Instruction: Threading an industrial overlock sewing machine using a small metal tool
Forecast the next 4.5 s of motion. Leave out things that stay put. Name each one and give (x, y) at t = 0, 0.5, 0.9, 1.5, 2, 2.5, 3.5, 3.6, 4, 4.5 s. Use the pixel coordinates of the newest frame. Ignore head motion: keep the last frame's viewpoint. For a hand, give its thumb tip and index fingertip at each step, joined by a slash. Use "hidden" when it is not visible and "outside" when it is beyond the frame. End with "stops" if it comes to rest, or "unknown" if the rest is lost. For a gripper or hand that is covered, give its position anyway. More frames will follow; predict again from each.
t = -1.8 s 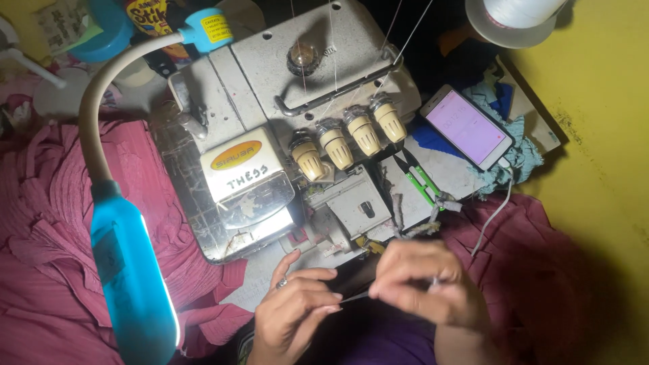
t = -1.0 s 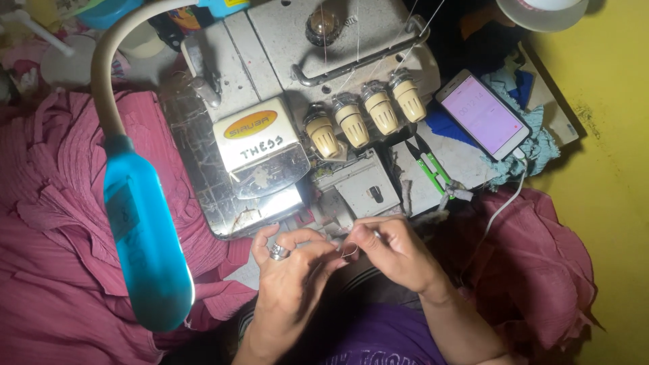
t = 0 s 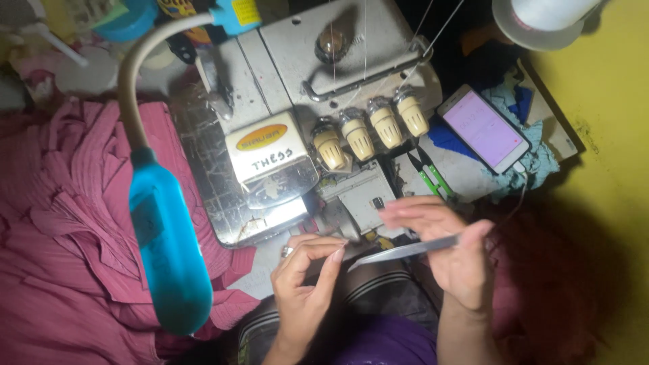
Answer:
metal tweezers: (408, 250) (408, 226) (402, 225) (401, 222) (375, 190) (366, 204) (359, 203) (360, 202) (359, 205) (386, 233)
thin white thread strand: (343, 239) (330, 217) (331, 215) (334, 208) hidden hidden hidden hidden hidden (323, 229)
left hand: (338, 250)/(342, 254) (336, 225)/(341, 223) (338, 225)/(345, 225) (339, 234)/(336, 201) (264, 265)/(258, 259) (270, 272)/(271, 251) (270, 273)/(272, 251) (270, 273)/(272, 251) (269, 274)/(271, 251) (310, 253)/(296, 227)
right hand: (480, 222)/(400, 218) (410, 233)/(411, 218) (406, 231)/(414, 220) (399, 225)/(407, 218) (365, 194)/(368, 188) (350, 208)/(356, 198) (342, 206)/(348, 194) (343, 207)/(349, 195) (339, 206)/(344, 196) (392, 236)/(400, 232)

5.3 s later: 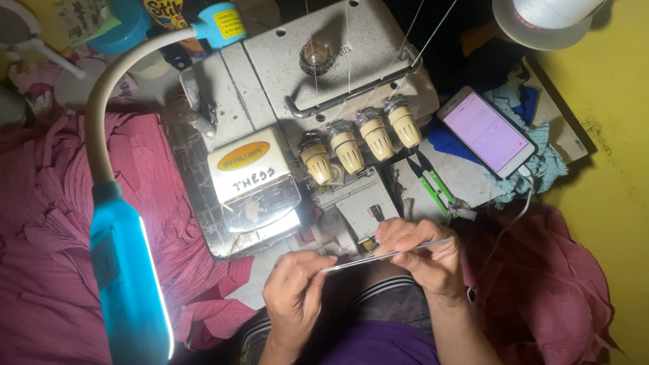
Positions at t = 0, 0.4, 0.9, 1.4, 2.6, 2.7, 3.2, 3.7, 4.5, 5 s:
metal tweezers: (387, 254) (513, 156) hidden hidden hidden hidden (420, 214) hidden hidden hidden
thin white thread strand: (326, 264) (329, 279) (327, 282) (334, 275) (315, 280) (314, 281) (311, 276) (325, 284) (335, 274) (339, 286)
left hand: (323, 264)/(332, 260) (337, 292)/(343, 288) (337, 304)/(341, 299) (341, 293)/(344, 288) (318, 295)/(321, 292) (318, 296)/(321, 292) (314, 291)/(317, 286) (332, 301)/(337, 294) (347, 295)/(352, 289) (357, 316)/(361, 304)
right hand: (395, 256)/(402, 251) (495, 141)/(482, 145) (422, 74)/(414, 74) (412, 54)/(398, 81) (305, 189)/(299, 196) (302, 191)/(290, 189) (406, 185)/(408, 208) (414, 51)/(430, 93) (419, 68)/(406, 63) (404, 208)/(395, 221)

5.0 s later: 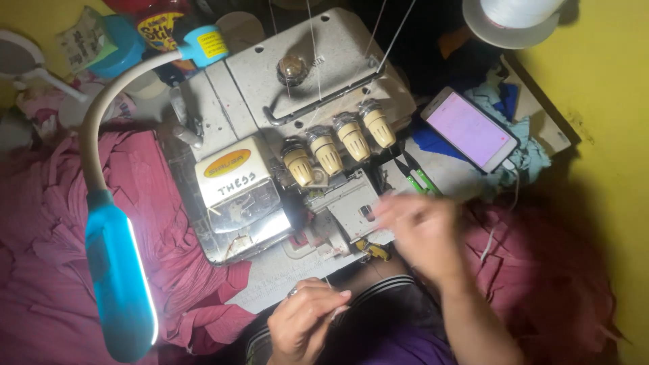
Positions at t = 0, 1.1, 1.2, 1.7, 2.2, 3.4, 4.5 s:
metal tweezers: hidden (367, 259) (381, 256) (364, 268) (374, 272) (397, 232) (383, 226)
thin white thread strand: (328, 281) (318, 268) (330, 260) (337, 283) (326, 275) (314, 220) (315, 220)
left hand: (346, 309)/(350, 297) (318, 307)/(328, 305) (312, 296)/(329, 290) (322, 287)/(323, 287) (314, 284)/(322, 271) (318, 231)/(324, 229) (320, 234)/(327, 231)
right hand: (387, 204)/(380, 217) (332, 259)/(322, 258) (346, 251)/(331, 255) (334, 266)/(341, 288) (330, 280)/(330, 273) (389, 231)/(392, 228) (366, 229)/(371, 219)

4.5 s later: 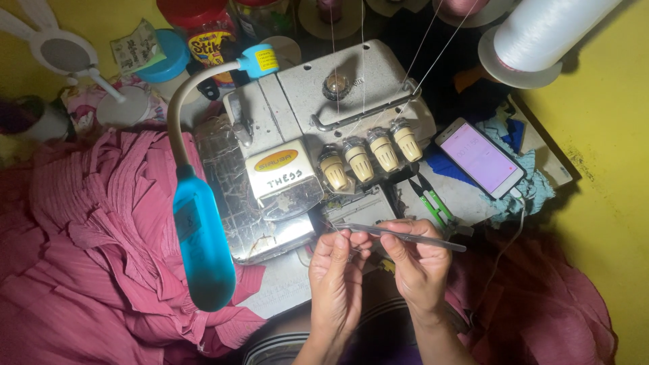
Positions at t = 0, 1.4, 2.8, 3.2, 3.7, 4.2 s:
metal tweezers: (404, 236) (366, 216) (360, 217) stops
left hand: (342, 239)/(348, 238) (275, 279)/(264, 265) stops
right hand: (387, 238)/(393, 229) (341, 213)/(345, 213) stops

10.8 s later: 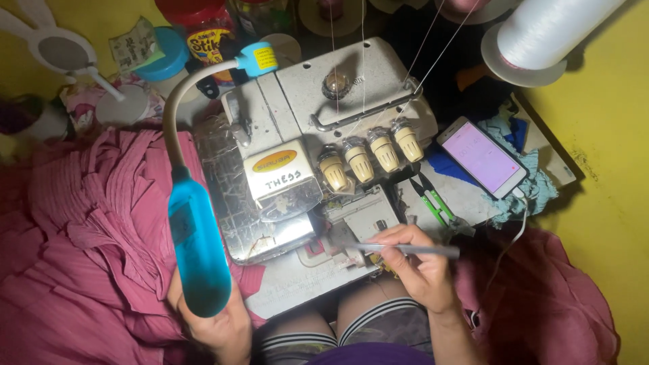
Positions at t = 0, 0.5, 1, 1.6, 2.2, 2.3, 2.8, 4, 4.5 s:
metal tweezers: (398, 248) (313, 257) (339, 238) (376, 212) (376, 211) (375, 212) (381, 219) (304, 223) (343, 239)
shiny metal cloth plate cover: (235, 203) (242, 195) (212, 149) (194, 188) (199, 187) (195, 187) (204, 174) (190, 181) (195, 174)
left hand: (224, 271)/(192, 273) (256, 257)/(227, 249) (157, 201)/(144, 191) (261, 202)/(256, 166) (264, 203)/(257, 200) (265, 200)/(256, 200) (231, 258)/(229, 269) (250, 224)/(256, 203) (284, 208)/(284, 164)
right hand: (386, 249)/(378, 252) (304, 246)/(323, 249) (365, 230)/(345, 214) (353, 216)/(351, 207) (352, 210)/(350, 199) (352, 211)/(350, 200) (362, 221)/(361, 211) (291, 210)/(284, 211) (320, 234)/(325, 223)

